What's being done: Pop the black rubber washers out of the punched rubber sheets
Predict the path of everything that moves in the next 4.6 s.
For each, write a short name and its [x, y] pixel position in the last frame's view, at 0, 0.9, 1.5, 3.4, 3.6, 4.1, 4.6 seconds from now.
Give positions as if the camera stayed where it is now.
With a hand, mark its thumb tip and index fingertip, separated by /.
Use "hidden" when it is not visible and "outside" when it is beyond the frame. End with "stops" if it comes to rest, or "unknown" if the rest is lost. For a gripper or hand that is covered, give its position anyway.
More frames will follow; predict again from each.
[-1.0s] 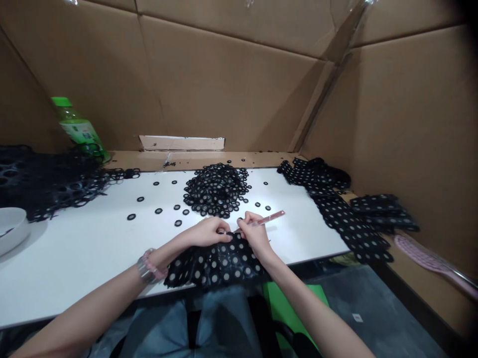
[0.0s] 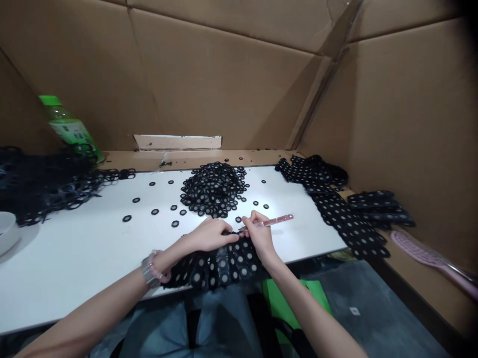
black punched rubber sheet: [214, 264] [215, 266] [217, 264] [213, 258] [233, 268] [296, 261] [259, 263]
pink craft knife: [269, 223] [259, 222] [276, 221] [346, 261] [467, 289] [309, 249] [237, 231]
left hand: [236, 235]/[223, 242] [236, 235]/[223, 240] [234, 232]/[232, 238] [240, 232]/[244, 234] [275, 242]/[275, 238] [237, 234]/[223, 232] [203, 255]/[198, 253]
right hand: [243, 216]/[252, 226] [240, 227]/[247, 233] [249, 217]/[257, 226] [315, 228]/[323, 250] [397, 252]/[405, 288] unknown

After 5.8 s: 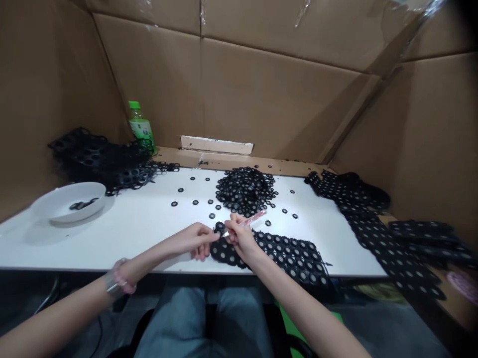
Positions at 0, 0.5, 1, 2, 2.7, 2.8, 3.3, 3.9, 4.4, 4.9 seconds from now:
black punched rubber sheet: [270, 254] [267, 253] [267, 250] [268, 247] [267, 247] [265, 247] [267, 247] [266, 248] [258, 245] [253, 247]
pink craft knife: [248, 222] [253, 226] [246, 227] [260, 233] [253, 239] [257, 236] [271, 234] [265, 238] [280, 238] [280, 243]
left hand: [222, 238]/[211, 250] [219, 240]/[212, 248] [217, 240]/[213, 247] [222, 238]/[215, 248] [222, 236]/[222, 244] [223, 236]/[222, 244] [229, 238]/[223, 232] [227, 238]/[223, 229] [230, 235]/[227, 223] [230, 238]/[226, 246]
right hand: [224, 222]/[237, 229] [227, 227]/[236, 233] [222, 231]/[230, 238] [231, 228]/[241, 236] [227, 233]/[237, 243] [230, 228]/[240, 240] [242, 223]/[250, 236] [238, 231]/[248, 242] [249, 226]/[258, 238] [254, 226]/[263, 240]

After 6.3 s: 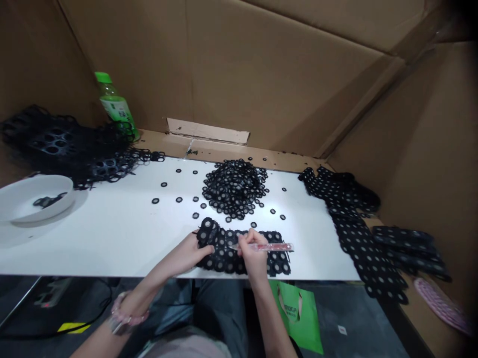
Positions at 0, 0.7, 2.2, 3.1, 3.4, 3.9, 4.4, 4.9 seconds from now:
black punched rubber sheet: [237, 253] [232, 252] [240, 255] [236, 253] [233, 252] [224, 252] [226, 255] [225, 259]
pink craft knife: [263, 247] [257, 248] [274, 249] [267, 249] [261, 252] [270, 246] stops
left hand: [213, 246]/[216, 243] [219, 248]/[217, 230] [233, 258]/[234, 244] [227, 248]/[224, 236] [228, 248]/[225, 237] [207, 232]/[202, 215] [236, 263]/[226, 248] [234, 258]/[235, 247]
right hand: [238, 236]/[246, 248] [231, 242]/[239, 254] [251, 237]/[261, 249] [242, 242]/[250, 253] [238, 245]/[247, 255] [246, 238]/[256, 247] [247, 240]/[258, 250] [248, 247]/[256, 255]

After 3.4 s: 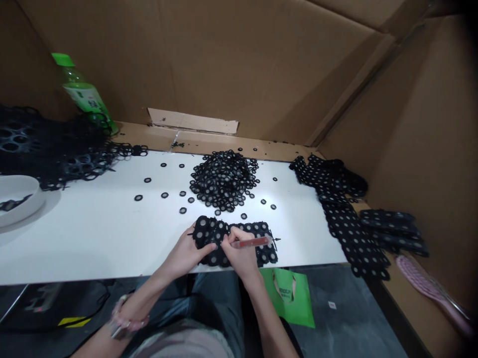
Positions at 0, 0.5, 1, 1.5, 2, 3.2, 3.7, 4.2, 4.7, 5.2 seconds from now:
black punched rubber sheet: [221, 245] [212, 245] [215, 249] [214, 253] [211, 254] [213, 255] [210, 255] [210, 259] stops
pink craft knife: [249, 243] [259, 236] [261, 239] [261, 238] [252, 242] [262, 244] [277, 243] stops
left hand: [216, 241]/[214, 230] [193, 227]/[187, 210] [225, 255]/[215, 241] [223, 251]/[225, 239] [221, 251]/[226, 241] [232, 246]/[221, 240] [237, 246]/[236, 232] [240, 253]/[229, 238] [238, 253]/[227, 244] [237, 252]/[225, 241]
right hand: [227, 237]/[235, 247] [235, 230]/[245, 239] [236, 232]/[246, 241] [236, 239]/[245, 246] [232, 239]/[240, 249] [240, 238]/[249, 249] [252, 234]/[262, 245] [252, 237]/[261, 247] [250, 238]/[258, 248] [250, 234]/[260, 246]

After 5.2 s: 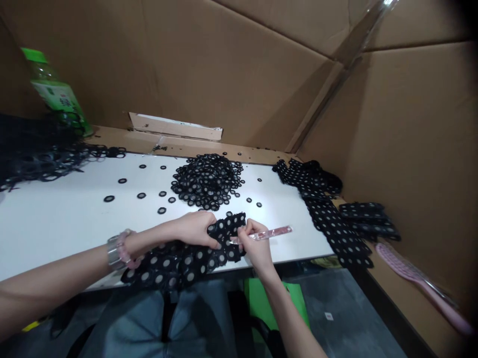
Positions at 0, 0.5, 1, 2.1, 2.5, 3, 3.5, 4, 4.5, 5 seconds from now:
pink craft knife: [264, 235] [266, 233] [271, 236] [260, 239] [272, 237] [274, 237] [273, 237] [266, 241] [288, 245] [346, 300]
left hand: [222, 248]/[208, 237] [231, 243]/[221, 236] [232, 241]/[223, 235] [230, 244]/[228, 237] [233, 245]/[232, 234] [236, 239]/[235, 235] [237, 241]/[239, 230] [238, 240]/[238, 229] [243, 223]/[245, 213] [242, 241]/[248, 240]
right hand: [236, 228]/[246, 239] [241, 227]/[251, 237] [246, 227]/[256, 238] [237, 233]/[246, 244] [247, 225]/[257, 237] [250, 232]/[259, 240] [249, 234]/[256, 242] [245, 233]/[254, 245] [267, 225]/[273, 240] [320, 257]/[326, 284]

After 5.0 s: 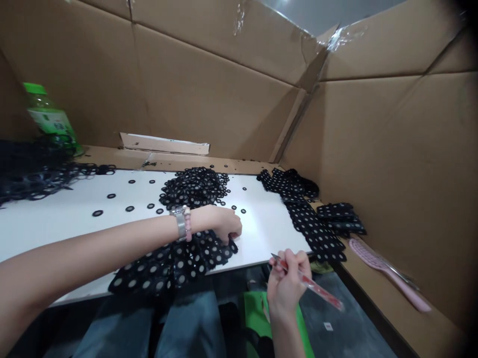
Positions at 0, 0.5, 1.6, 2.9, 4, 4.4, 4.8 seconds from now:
black punched rubber sheet: [176, 261] [280, 256] [196, 274] [233, 251] [187, 250] stops
pink craft knife: [308, 281] [375, 318] [219, 235] [319, 288] [179, 208] [189, 210] [198, 211]
left hand: [225, 243]/[229, 241] [286, 198]/[266, 198] [186, 248]/[179, 252] [260, 162]/[244, 173] [144, 219]/[134, 230] [141, 224]/[130, 228] [149, 224]/[137, 224]
right hand: [287, 248]/[294, 271] [370, 291]/[384, 336] [196, 239]/[202, 244] [283, 256]/[297, 263] [152, 211]/[161, 216] [165, 208]/[176, 215] [176, 204]/[185, 214]

